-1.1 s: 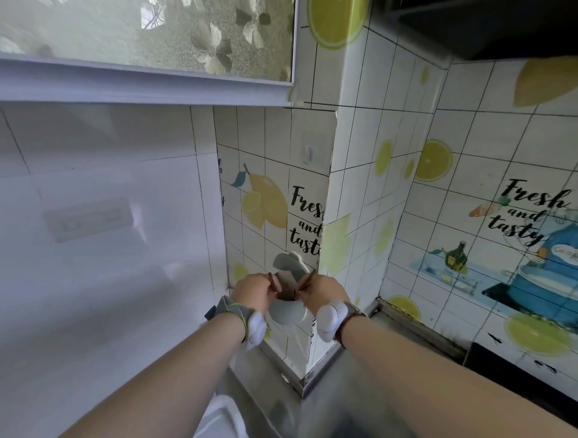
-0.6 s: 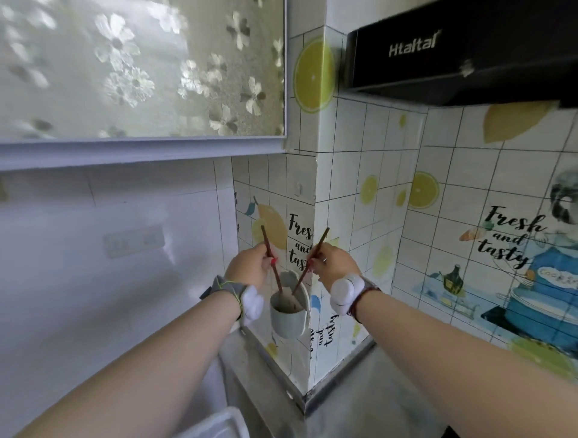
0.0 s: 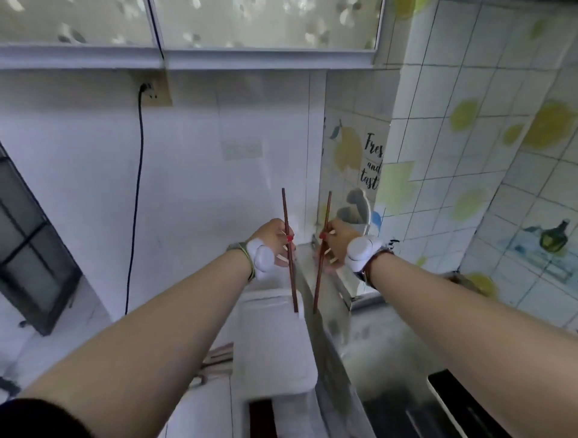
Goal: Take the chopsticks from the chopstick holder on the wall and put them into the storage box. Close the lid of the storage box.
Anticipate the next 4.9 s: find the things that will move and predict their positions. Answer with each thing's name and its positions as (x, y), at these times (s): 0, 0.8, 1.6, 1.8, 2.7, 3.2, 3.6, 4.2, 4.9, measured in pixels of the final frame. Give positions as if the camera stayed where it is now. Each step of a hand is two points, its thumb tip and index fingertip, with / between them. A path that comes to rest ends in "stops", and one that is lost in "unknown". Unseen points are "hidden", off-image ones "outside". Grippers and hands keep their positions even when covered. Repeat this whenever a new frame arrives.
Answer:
reddish-brown chopstick: (290, 250) outside outside outside hidden hidden hidden hidden hidden
reddish-brown chopstick: (322, 253) outside outside outside outside hidden hidden hidden hidden
clear plastic storage drawer: (282, 417) (282, 417) (282, 417) (282, 417) (282, 417) (282, 417) (282, 417) (282, 417) (283, 406)
left hand: (287, 236)/(292, 238) outside unknown
right hand: (325, 232)/(322, 236) outside (293, 427)/(293, 423) (291, 425)/(292, 421) (292, 432)/(294, 434) outside outside/(280, 433) outside outside

